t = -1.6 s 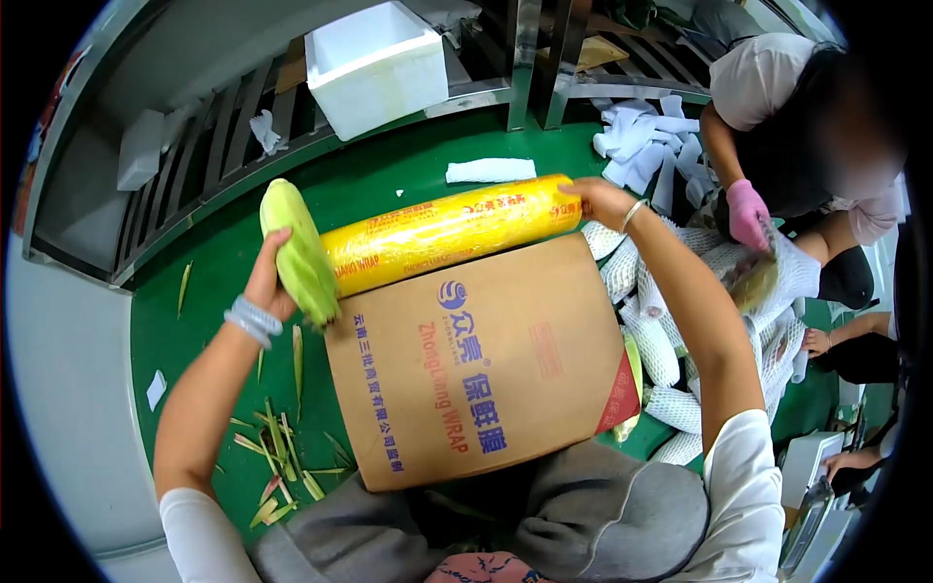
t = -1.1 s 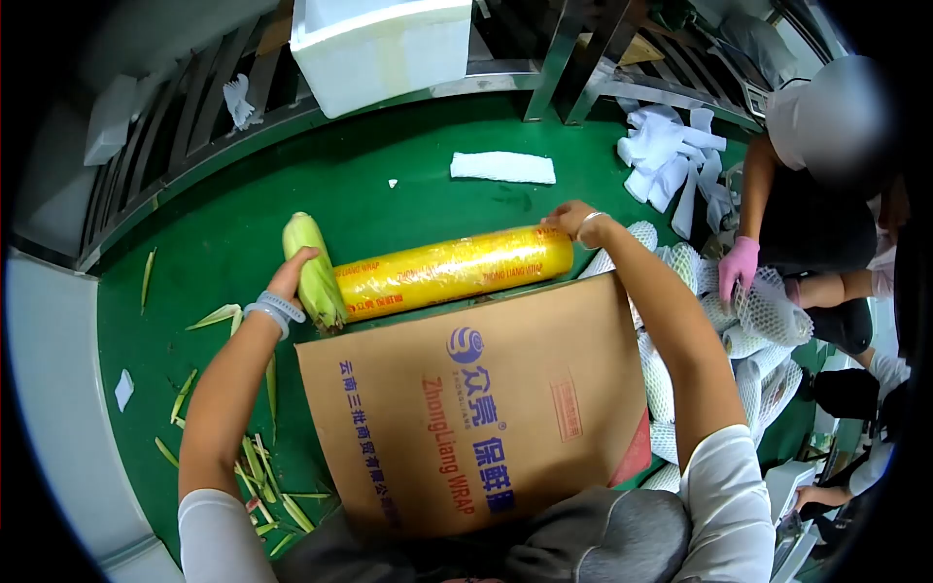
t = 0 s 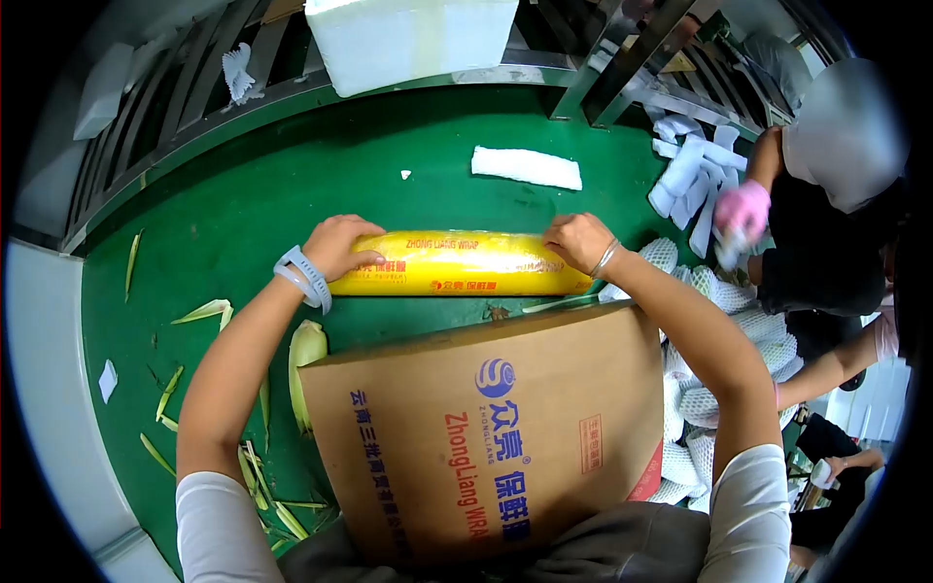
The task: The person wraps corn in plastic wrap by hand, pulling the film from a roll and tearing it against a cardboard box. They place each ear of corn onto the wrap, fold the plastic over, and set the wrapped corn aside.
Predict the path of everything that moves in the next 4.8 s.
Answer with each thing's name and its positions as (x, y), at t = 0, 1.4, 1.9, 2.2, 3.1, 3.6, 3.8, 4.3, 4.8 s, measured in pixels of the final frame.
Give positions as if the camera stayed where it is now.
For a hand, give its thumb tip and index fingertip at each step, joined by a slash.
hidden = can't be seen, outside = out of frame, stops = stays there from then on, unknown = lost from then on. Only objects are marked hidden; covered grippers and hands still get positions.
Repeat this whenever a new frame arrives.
ear of corn in green husk: (305, 370) (305, 370) (305, 370) (305, 370) (305, 370) (305, 370) (305, 370) (240, 420) (545, 523)
yellow roll of plastic wrap: (459, 264) (460, 259) (454, 254) (469, 294) (459, 270) stops
left hand: (379, 258)/(379, 231) (393, 270)/(382, 251) (403, 267)/(390, 238) (439, 274)/(434, 245) (414, 534)/(409, 528) (394, 555)/(383, 548) (301, 438)/(284, 436) (283, 434)/(249, 393) (486, 528)/(509, 482)
right hand: (551, 248)/(549, 245) (493, 253)/(489, 242) (491, 218)/(493, 208) (492, 176)/(499, 169) (609, 492)/(609, 486) (614, 533)/(626, 521) (632, 514)/(640, 507) (612, 484)/(628, 483) (625, 552)/(614, 541)

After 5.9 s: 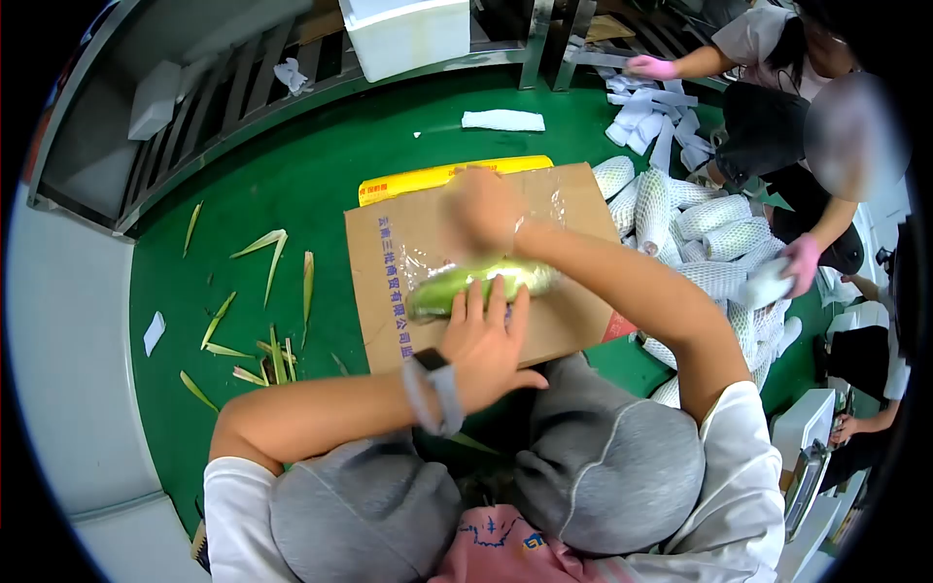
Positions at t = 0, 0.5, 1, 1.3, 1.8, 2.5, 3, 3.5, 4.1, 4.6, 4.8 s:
ear of corn in green husk: (481, 284) (501, 281) (407, 331) (435, 283) (545, 291) (672, 198) (672, 198) (672, 198) hidden hidden hidden
yellow roll of plastic wrap: (449, 175) (449, 175) (449, 175) (449, 175) (449, 175) (459, 182) (452, 193) (483, 258) (511, 302) (473, 234) (440, 155)
brown printed cardboard box: (484, 262) (484, 262) (484, 262) (484, 262) (484, 262) (484, 262) (484, 262) (484, 262) (483, 268) (458, 224) (432, 171)
left hand: (527, 366)/(511, 287) (474, 315)/(486, 283) (400, 320)/(426, 308) (438, 247)/(398, 189) (511, 253)/(489, 254) (422, 193)/(425, 169) (384, 198)/(355, 195) (367, 254)/(358, 228) (359, 332)/(385, 335) (345, 272)/(382, 287) (319, 198)/(351, 215)
right hand: (462, 224)/(462, 207) (492, 186)/(491, 178) (490, 293)/(492, 257) (466, 366)/(456, 316) (609, 291)/(618, 264) (487, 180)/(492, 179) (507, 161)/(542, 152) (608, 200)/(625, 191) (655, 300)/(633, 290) (602, 247)/(599, 238) (562, 181)/(564, 180)

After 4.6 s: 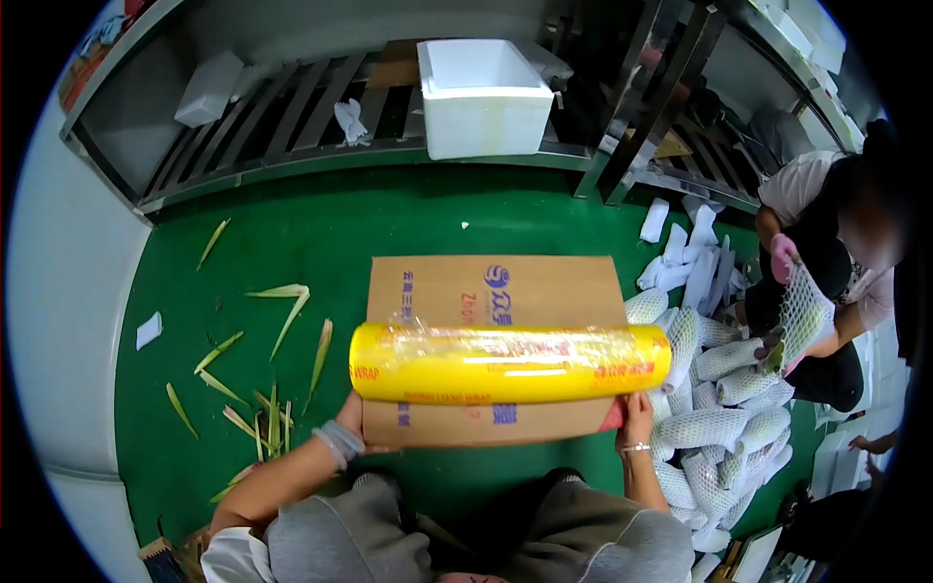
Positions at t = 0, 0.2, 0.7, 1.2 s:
yellow roll of plastic wrap: (510, 363) (495, 273) (493, 135) (481, 154)
brown printed cardboard box: (496, 347) (482, 284) (488, 217) (471, 230)
left hand: (372, 371)/(405, 392) (358, 283)/(386, 307) (385, 210)/(398, 227) (360, 427)/(362, 437)
right hand: (628, 391)/(626, 379) (607, 322)/(607, 317) (597, 211)/(590, 218) (590, 330)/(590, 311)

